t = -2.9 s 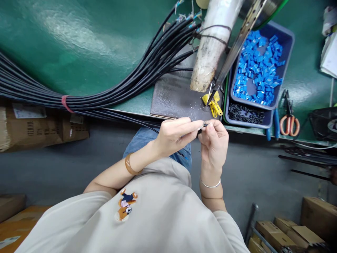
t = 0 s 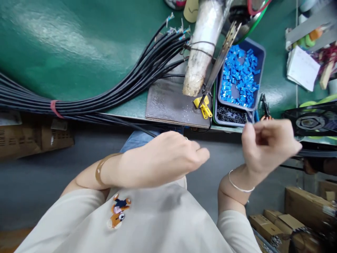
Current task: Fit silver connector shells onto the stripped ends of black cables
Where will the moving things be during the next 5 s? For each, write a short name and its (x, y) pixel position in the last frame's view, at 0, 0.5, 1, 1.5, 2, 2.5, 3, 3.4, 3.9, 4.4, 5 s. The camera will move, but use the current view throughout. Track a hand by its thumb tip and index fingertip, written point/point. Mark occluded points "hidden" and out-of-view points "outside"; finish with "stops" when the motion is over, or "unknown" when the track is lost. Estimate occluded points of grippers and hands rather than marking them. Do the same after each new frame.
black cable with stripped end: (152, 134) (157, 138) (175, 124) (185, 120) (183, 125) (183, 118) (184, 118) (185, 115) (187, 109) (186, 110) (185, 111)
small blue connector: hidden hidden hidden (202, 118) (198, 123) (214, 119) (198, 114) (200, 111) stops
thin silver solder wire: (248, 117) (241, 94) (236, 76) (207, 123) (204, 121) (202, 120) (199, 118) (200, 117) (201, 114) stops
left hand: (189, 156)/(189, 163) (172, 134)/(169, 132) (191, 123)/(185, 124) (198, 122)/(193, 123) (197, 126)/(193, 127) (195, 119)/(192, 117) (195, 119)/(192, 121) (196, 117)/(192, 119) (197, 113)/(196, 114) (196, 113)/(196, 114) (194, 115)/(194, 116)
right hand: (242, 126)/(248, 130) (240, 89)/(241, 91) (249, 84)/(251, 88) (208, 128)/(210, 128) (198, 131)/(199, 128) (211, 124)/(214, 123) (202, 123)/(204, 123) (200, 122)/(203, 124) (202, 119)/(204, 120) stops

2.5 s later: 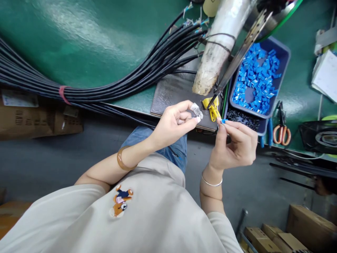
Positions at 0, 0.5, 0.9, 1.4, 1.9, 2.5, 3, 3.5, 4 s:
black cable with stripped end: (190, 117) (191, 117) (192, 114) (195, 108) (194, 109) stops
small blue connector: (223, 122) (206, 115) (208, 112) (210, 109) (211, 108) (209, 109) (207, 112) (209, 110) (211, 110)
thin silver solder wire: (209, 121) (207, 120) (207, 118) (209, 115) (208, 115) (207, 115) (208, 117) (208, 114) (207, 113)
left hand: (202, 120)/(199, 117) (202, 119)/(199, 122) (203, 117)/(199, 119) (206, 114)/(204, 114) (204, 114)/(204, 114) (202, 115)/(201, 116) (202, 115)/(198, 120) (203, 113)/(201, 117) (204, 113)/(202, 115)
right hand: (219, 127)/(223, 126) (210, 125)/(211, 125) (207, 124)/(210, 126) (209, 121)/(212, 122) (209, 120)/(211, 123) (208, 120)/(210, 124) (209, 120)/(211, 124) (208, 118)/(210, 120) (208, 118)/(210, 120)

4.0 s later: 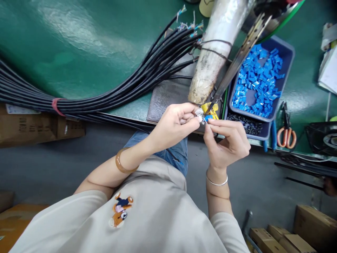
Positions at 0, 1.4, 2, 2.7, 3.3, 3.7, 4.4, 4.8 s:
black cable with stripped end: (190, 119) (187, 122) (183, 131) (183, 133) (188, 120) (189, 116) (191, 130) (187, 136)
small blue connector: (209, 118) (208, 120) hidden hidden (207, 119) (209, 116) (205, 125) (208, 142)
thin silver solder wire: (205, 122) hidden hidden hidden hidden hidden (228, 150) (232, 150)
left hand: (202, 122)/(200, 124) (200, 123)/(197, 128) (196, 134)/(194, 138) (199, 137)/(193, 139) (201, 122)/(198, 126) (202, 118)/(200, 121) (196, 139)/(197, 130) (198, 146)/(197, 140)
right hand: (206, 126)/(208, 129) (208, 127)/(211, 130) (203, 132)/(203, 134) (203, 135)/(203, 137) (206, 128)/(207, 127) (207, 126)/(207, 124) (238, 140)/(244, 143) (264, 163)/(268, 166)

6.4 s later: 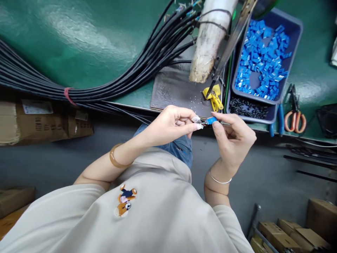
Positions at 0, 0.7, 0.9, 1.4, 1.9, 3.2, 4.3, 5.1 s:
black cable with stripped end: (190, 124) (186, 121) (184, 122) (185, 116) (186, 112) (187, 98) stops
small blue connector: (211, 121) (211, 115) (211, 114) (211, 111) (211, 113) (210, 98) (209, 102) (209, 102)
thin silver solder wire: (225, 124) hidden hidden hidden (226, 124) (208, 101) hidden hidden
left hand: (202, 128)/(195, 132) (200, 122)/(198, 125) (201, 124)/(199, 126) (200, 116)/(198, 121) (203, 113)/(197, 119) (202, 99)/(203, 103) (202, 102)/(201, 106) (202, 101)/(200, 106)
right hand: (214, 123)/(213, 113) (204, 123)/(206, 120) (208, 119)/(207, 123) (207, 123)/(204, 110) (237, 125)/(254, 112) (208, 109)/(209, 106) stops

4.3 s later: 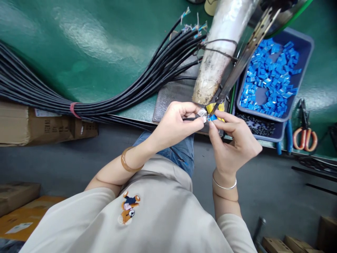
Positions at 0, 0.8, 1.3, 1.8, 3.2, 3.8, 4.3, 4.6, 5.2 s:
black cable with stripped end: (191, 119) (190, 119) (188, 128) (187, 131) (189, 122) (166, 133) (174, 140) stops
black cable with stripped end: hidden hidden hidden hidden hidden hidden (130, 50) (173, 145) (182, 132)
small blue connector: (213, 118) (212, 119) (215, 125) (214, 129) (210, 122) (190, 160) (198, 142) stops
thin silver solder wire: hidden hidden (237, 122) (234, 129) hidden (232, 129) (269, 105) (264, 80) (243, 149)
left hand: (205, 121)/(204, 125) (206, 121)/(203, 125) (205, 130)/(207, 132) (203, 134)/(204, 136) (205, 121)/(201, 127) (184, 128)/(183, 128) (143, 81)/(138, 88) (165, 157)/(163, 154) (197, 137)/(196, 137)
right hand: (213, 126)/(212, 126) (212, 128)/(212, 127) (221, 136)/(224, 134) (251, 144)/(266, 134) (209, 130)/(211, 131) (269, 141)/(273, 143) (268, 133)/(271, 136) (250, 123)/(259, 125) (247, 140)/(257, 139)

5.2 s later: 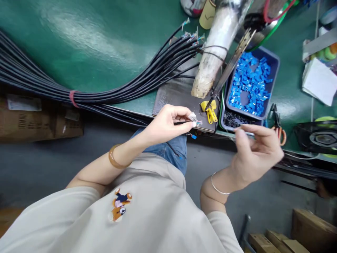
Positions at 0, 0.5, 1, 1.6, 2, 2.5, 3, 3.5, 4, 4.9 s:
black cable with stripped end: (181, 123) (184, 122) (201, 129) (184, 127) (188, 129) (185, 124) (184, 123) (183, 127) stops
thin silver solder wire: (232, 137) (224, 135) (218, 134) (214, 127) (213, 122) (211, 123) (210, 124) hidden hidden hidden
left hand: (195, 127)/(193, 127) (200, 125)/(196, 125) (200, 127)/(197, 130) (202, 135)/(195, 139) (199, 131)/(194, 133) (198, 126)/(192, 125) (198, 128)/(198, 126) (200, 130)/(197, 130) (199, 130)/(198, 131) (197, 130)/(202, 128)
right hand: (235, 129)/(243, 128) (202, 124)/(201, 124) (225, 125)/(225, 126) (217, 126)/(219, 124) (216, 126)/(220, 124) (205, 129)/(205, 124) (215, 125)/(215, 122) (208, 125)/(208, 119) (208, 126)/(208, 121) (207, 124)/(208, 122)

